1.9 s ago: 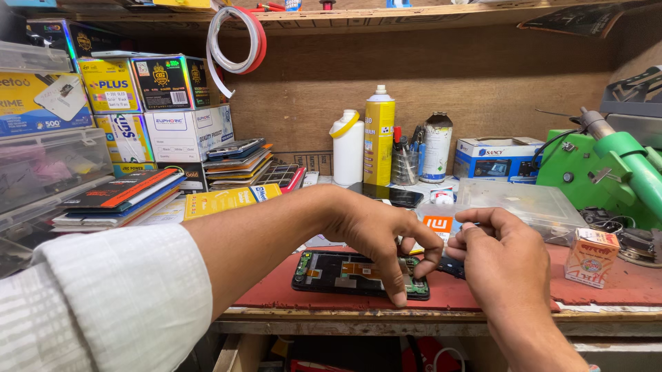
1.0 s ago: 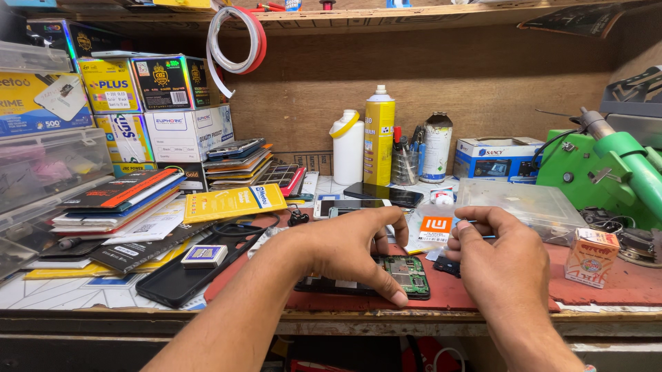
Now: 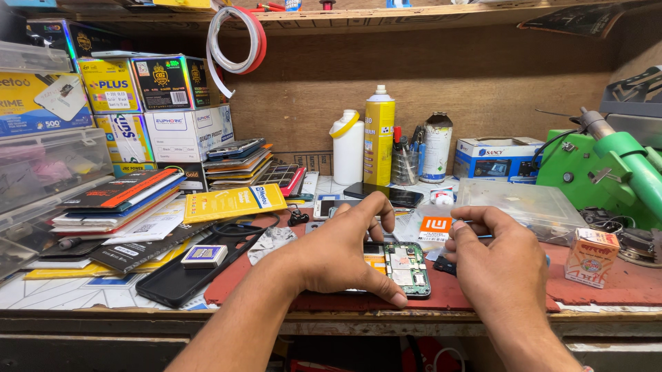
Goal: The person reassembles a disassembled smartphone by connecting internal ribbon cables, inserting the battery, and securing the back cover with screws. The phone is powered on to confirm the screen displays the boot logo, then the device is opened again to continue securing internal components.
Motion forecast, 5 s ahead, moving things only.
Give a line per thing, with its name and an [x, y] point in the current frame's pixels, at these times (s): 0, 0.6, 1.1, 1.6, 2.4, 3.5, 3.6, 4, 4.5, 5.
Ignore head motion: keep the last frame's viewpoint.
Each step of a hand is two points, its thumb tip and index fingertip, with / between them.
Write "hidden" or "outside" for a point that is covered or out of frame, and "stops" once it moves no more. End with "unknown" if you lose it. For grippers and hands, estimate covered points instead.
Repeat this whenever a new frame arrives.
metal tweezers: hidden hidden hidden hidden hidden [491, 225] [495, 224] [435, 258] [423, 266] [425, 264]
small black earpiece speaker: [456, 220] [438, 233] [424, 250] [425, 264] [425, 264] [425, 264] [425, 264] hidden hidden hidden
left hand: [402, 311]/[388, 231] [400, 308]/[386, 237] [401, 305]/[385, 240] [399, 303]/[383, 244] [400, 305]/[385, 251] [400, 306]/[380, 260] [400, 307]/[382, 259] [402, 304]/[387, 249] stops
right hand: [461, 224]/[455, 216] [443, 235]/[446, 228] [428, 246]/[436, 243] [488, 221]/[493, 199] [495, 228]/[491, 213] [504, 233]/[500, 230] [499, 229]/[502, 213] [447, 260]/[449, 258] [440, 273]/[445, 274] [427, 264]/[437, 273]

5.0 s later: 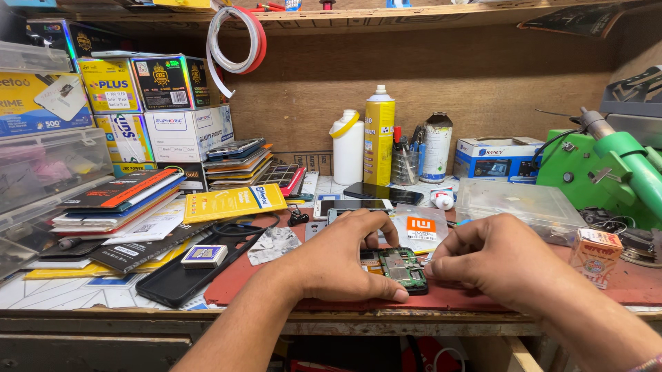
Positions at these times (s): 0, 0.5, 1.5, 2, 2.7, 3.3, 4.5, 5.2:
metal tweezers: [425, 265] [427, 262] [429, 251] [428, 251] [425, 253] [434, 242] hidden hidden
small black earpiece speaker: hidden hidden hidden hidden hidden hidden [422, 264] [436, 280]
left hand: [402, 301]/[390, 247] [407, 292]/[389, 250] [406, 296]/[394, 248] [406, 296]/[394, 250] [405, 294]/[393, 250] [394, 290]/[384, 240] [392, 295]/[383, 245] [393, 296]/[383, 245]
right hand: [427, 264]/[437, 273] [431, 263]/[441, 272] [432, 257]/[449, 258] [437, 259]/[449, 262] [431, 256]/[442, 255] [439, 253]/[449, 235] [426, 263]/[434, 259] [447, 280]/[441, 273]

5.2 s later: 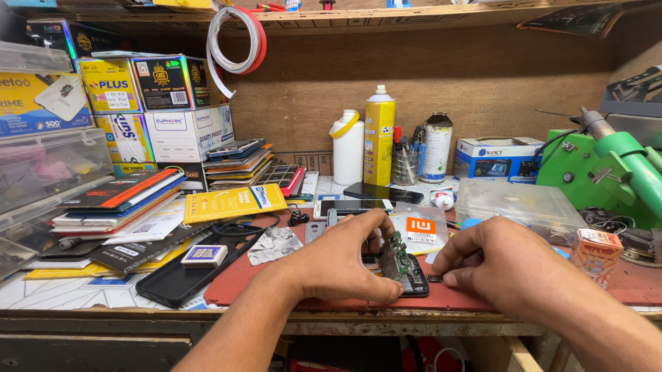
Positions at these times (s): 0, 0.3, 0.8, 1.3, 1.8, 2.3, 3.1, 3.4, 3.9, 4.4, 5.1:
small black earpiece speaker: hidden hidden hidden [410, 271] [462, 241] [461, 277] hidden hidden hidden hidden hidden
right hand: [448, 279]/[442, 272] [433, 283]/[430, 271] [417, 283]/[432, 281] [419, 280]/[429, 275] [461, 240]/[468, 249] [471, 274]/[478, 279] [442, 286]/[439, 276] [445, 287]/[443, 281] [457, 290]/[453, 280] [439, 290]/[444, 278] [439, 287]/[435, 280]

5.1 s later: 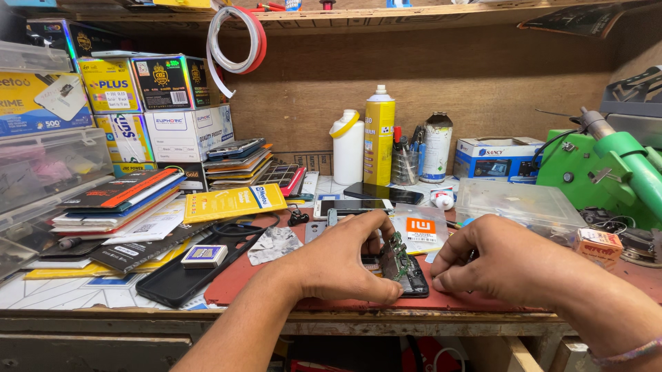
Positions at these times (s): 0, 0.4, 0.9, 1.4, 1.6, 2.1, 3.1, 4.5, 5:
small black earpiece speaker: [434, 278] [432, 271] [428, 272] hidden hidden hidden [438, 282] [437, 282] [417, 276]
right hand: [440, 286]/[436, 280] [441, 280]/[437, 277] [433, 282]/[438, 273] [417, 282]/[418, 266] [416, 281]/[421, 267] [415, 277]/[422, 249] [502, 266]/[492, 253] [444, 288]/[440, 276] [422, 285]/[420, 271]

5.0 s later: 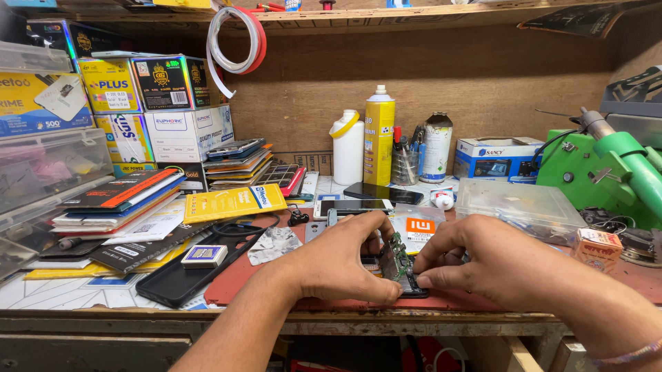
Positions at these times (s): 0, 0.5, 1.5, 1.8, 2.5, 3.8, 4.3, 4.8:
opened black smartphone: [373, 268] [373, 268] [373, 267] [372, 267] [373, 268] [373, 290] [361, 282] [366, 288]
green phone motherboard: [396, 261] [396, 262] [395, 261] [395, 261] [395, 262] [401, 274] stops
left hand: [393, 295]/[384, 247] [392, 296]/[383, 248] [391, 296]/[382, 248] [391, 296]/[382, 247] [391, 296]/[383, 247] [395, 289]/[393, 262] [362, 263]/[371, 253] [386, 287]/[380, 260]
right hand: [422, 285]/[420, 271] [420, 287]/[420, 272] [416, 284]/[421, 275] [418, 279]/[423, 276] [412, 279]/[423, 277] [418, 283]/[406, 261] [404, 279]/[403, 268] [428, 267]/[428, 250]

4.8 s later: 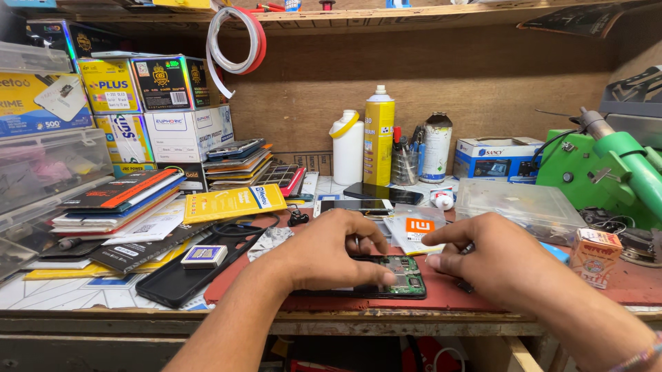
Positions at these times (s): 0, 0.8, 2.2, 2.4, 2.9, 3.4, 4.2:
opened black smartphone: [367, 287] [371, 252] [368, 233] [372, 232] [377, 234] [374, 234] [367, 244]
green phone motherboard: [401, 275] [408, 238] [390, 204] [397, 208] [406, 216] [400, 208] [397, 211]
left hand: [388, 286]/[381, 259] [400, 230]/[382, 206] [387, 210]/[370, 196] [394, 214]/[375, 198] [402, 220]/[381, 196] [393, 213]/[375, 196] [392, 210]/[382, 208]
right hand: [429, 266]/[429, 250] [414, 209]/[402, 220] [410, 214]/[390, 213] [425, 204]/[397, 214] [428, 207]/[404, 218] [441, 200]/[404, 216] [413, 214]/[393, 208]

